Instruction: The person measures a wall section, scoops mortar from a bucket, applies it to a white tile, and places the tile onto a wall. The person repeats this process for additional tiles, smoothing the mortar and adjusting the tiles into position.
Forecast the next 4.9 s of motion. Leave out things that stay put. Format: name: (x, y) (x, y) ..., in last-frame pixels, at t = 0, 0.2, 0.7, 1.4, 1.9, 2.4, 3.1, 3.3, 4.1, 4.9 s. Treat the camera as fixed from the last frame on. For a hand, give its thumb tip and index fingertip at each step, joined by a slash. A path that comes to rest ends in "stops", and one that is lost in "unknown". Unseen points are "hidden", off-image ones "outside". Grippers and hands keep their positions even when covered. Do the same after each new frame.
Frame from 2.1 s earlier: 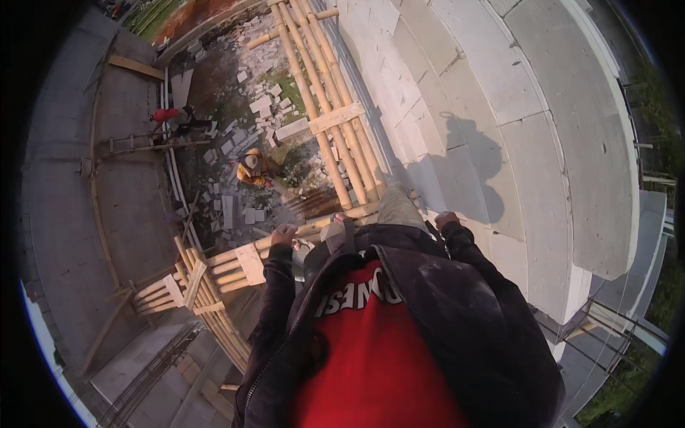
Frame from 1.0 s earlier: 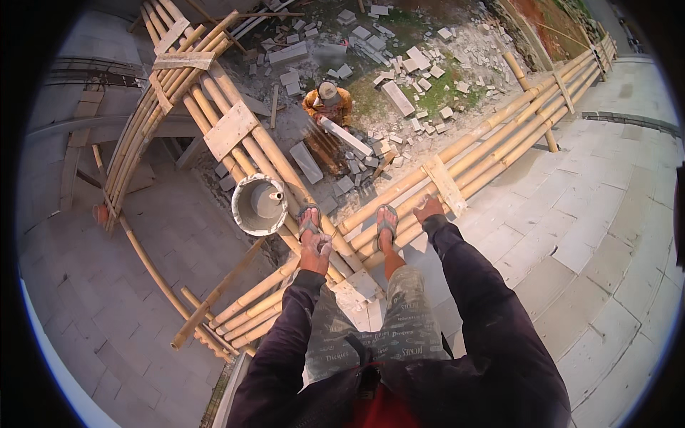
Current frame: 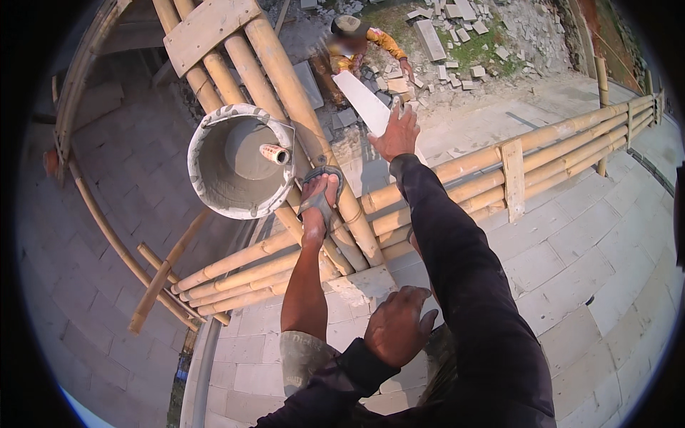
white concrete block: (369, 110) (377, 128) (497, 199) (570, 244) (515, 211) (521, 210) stops
left hand: (432, 312)/(425, 292) (431, 311)/(425, 292) (411, 259)/(402, 246) (548, 233)/(536, 198) (499, 202)/(495, 177) (385, 206)/(374, 191) (420, 186)/(420, 176) (507, 304)/(498, 283) (441, 423)/(442, 415) outside
right hand: (370, 137)/(395, 99) (376, 163)/(397, 128) (482, 216)/(491, 199) (507, 296)/(505, 280) (475, 231)/(466, 224) (421, 325)/(419, 325) (331, 406)/(322, 398) (308, 410)/(302, 396) outside outside

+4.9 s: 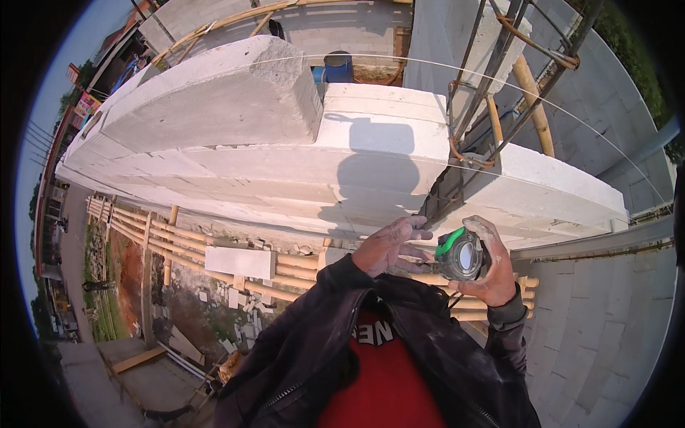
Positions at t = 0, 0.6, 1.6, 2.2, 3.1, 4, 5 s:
green tape measure: (462, 255) (405, 256) (414, 246) (420, 247) (510, 267) (559, 194) (546, 182)
left hand: (412, 228)/(427, 225) (403, 257)/(403, 226) (396, 237)/(398, 231) (396, 232)/(397, 229) (280, 219)/(282, 208) (318, 139)/(320, 128) (287, 144)/(303, 127)
right hand: (451, 284)/(467, 225) (427, 239)/(397, 233) (413, 255)/(403, 233) (427, 239)/(410, 233) (520, 268)/(509, 241) (551, 205)/(551, 173) (536, 199)/(536, 164)

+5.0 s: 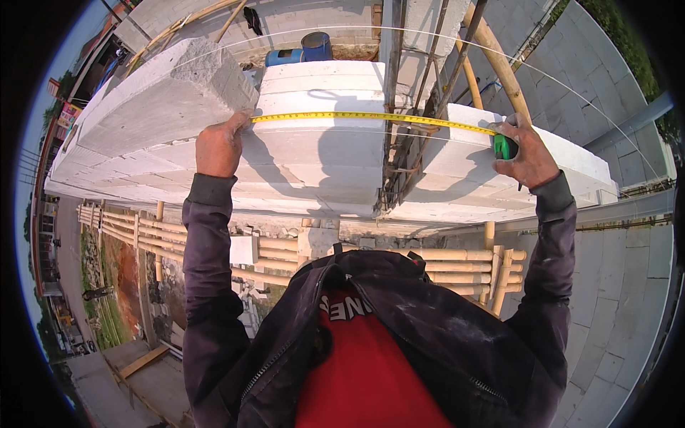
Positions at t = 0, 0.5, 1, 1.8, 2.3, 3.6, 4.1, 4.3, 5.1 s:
green tape measure: (505, 146) (505, 145) (505, 147) (458, 220) (350, 225) (74, 157) (83, 97) (83, 96) (97, 95)
left hand: (234, 132)/(247, 114) (237, 127)/(247, 115) (236, 130)/(248, 115) (306, 193)/(309, 182) (325, 212)/(308, 201) (257, 332)/(252, 331) (262, 347)/(260, 348) (293, 353)/(293, 354) (311, 344)/(311, 342)
right hand: (500, 166)/(498, 129) (500, 166)/(497, 129) (500, 167)/(498, 130) (473, 213)/(463, 165) (373, 233)/(357, 204) (79, 145)/(86, 107) (82, 103)/(90, 82) (83, 105)/(91, 85) (91, 90)/(88, 91)

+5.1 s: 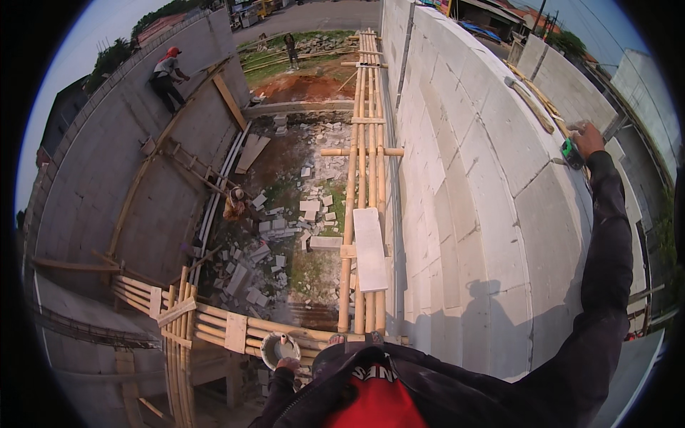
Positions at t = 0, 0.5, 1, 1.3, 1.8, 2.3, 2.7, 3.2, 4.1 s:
white mortar bucket: (280, 351) (280, 351) (280, 351) (280, 351) (280, 351) (280, 351) (280, 351) (284, 340) (354, 283)
metal trowel: (283, 343) (283, 343) (283, 343) (283, 343) (283, 343) (283, 343) (283, 343) (283, 343) (393, 284)
left hand: (295, 368)/(296, 366) (293, 362)/(294, 361) (294, 361)/(293, 360) (296, 360)/(294, 360) (296, 366)/(293, 366) (312, 393)/(312, 389) (306, 375)/(311, 378) (297, 366)/(296, 366) (333, 297)/(331, 271)
right hand: (575, 135)/(570, 124) (571, 163)/(563, 151) (565, 164)/(559, 155) (565, 178)/(560, 161) (580, 138)/(586, 133) (424, 214)/(428, 212) (418, 340)/(424, 339) (384, 337)/(385, 336) (394, 295)/(397, 291)

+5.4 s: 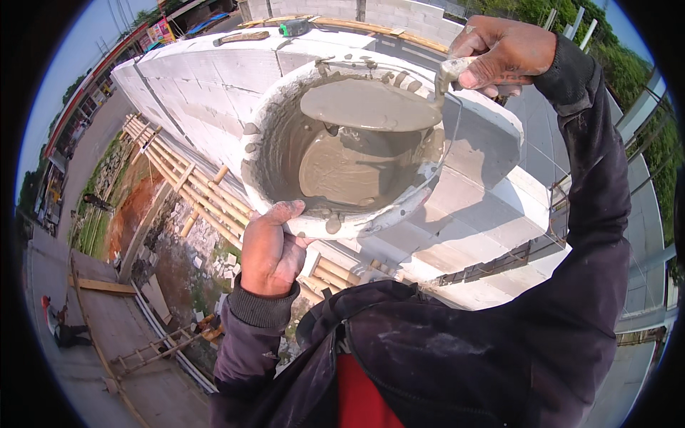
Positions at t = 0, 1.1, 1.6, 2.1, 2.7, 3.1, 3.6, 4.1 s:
white mortar bucket: (342, 148) (250, 126) (235, 218) (237, 208) (229, 233) (231, 220) (243, 209) (256, 210)
metal trowel: (375, 105) (414, 16) (394, 100) (395, 134) (454, 172) (469, 174) (470, 166) (395, 129)
left hand: (291, 205)/(298, 201) (237, 181)/(238, 174) (255, 256)/(256, 254) (268, 240)/(272, 233) (266, 257)/(269, 252) (262, 245)/(266, 244) (266, 238)/(269, 236) (277, 239)/(281, 237)
right hand: (457, 87)/(476, 91) (499, 6)/(496, 4) (451, 54)/(450, 51) (476, 89)/(476, 87) (521, 114)/(523, 110) (536, 121)/(536, 117) (534, 114)/(529, 112) (473, 114)/(460, 98)

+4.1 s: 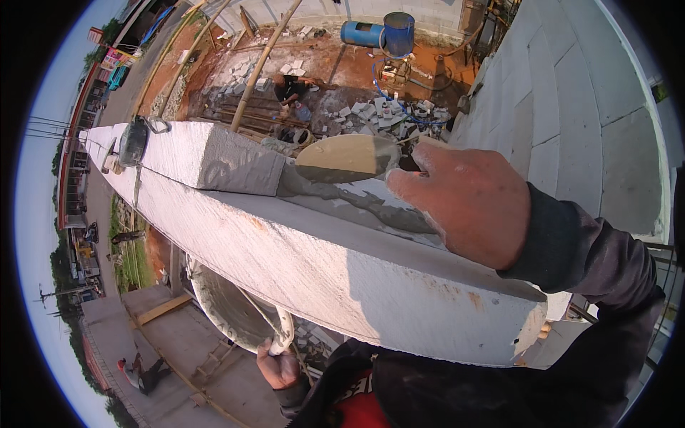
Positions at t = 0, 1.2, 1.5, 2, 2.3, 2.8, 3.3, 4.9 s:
white mortar bucket: (240, 307) (315, 323) (341, 324) (412, 345) (419, 335) (305, 290) (294, 293) (387, 322)
metal trowel: (348, 157) (321, 304) (352, 322) (418, 356) (479, 378) (542, 231) (562, 243) (398, 300)
left hand: (265, 340)/(268, 333) (309, 345)/(284, 323) (321, 351)/(314, 327) (369, 357)/(376, 345) (371, 348)/(377, 337) (286, 329)/(282, 320) (281, 330)/(282, 328) (364, 334)/(360, 314)
right hand: (440, 208)/(410, 184) (352, 315)/(342, 302) (380, 333)/(388, 324) (443, 387)/(451, 379) (494, 412)/(502, 401) (542, 262)/(557, 240) (564, 292)/(576, 284) (433, 327)/(437, 322)

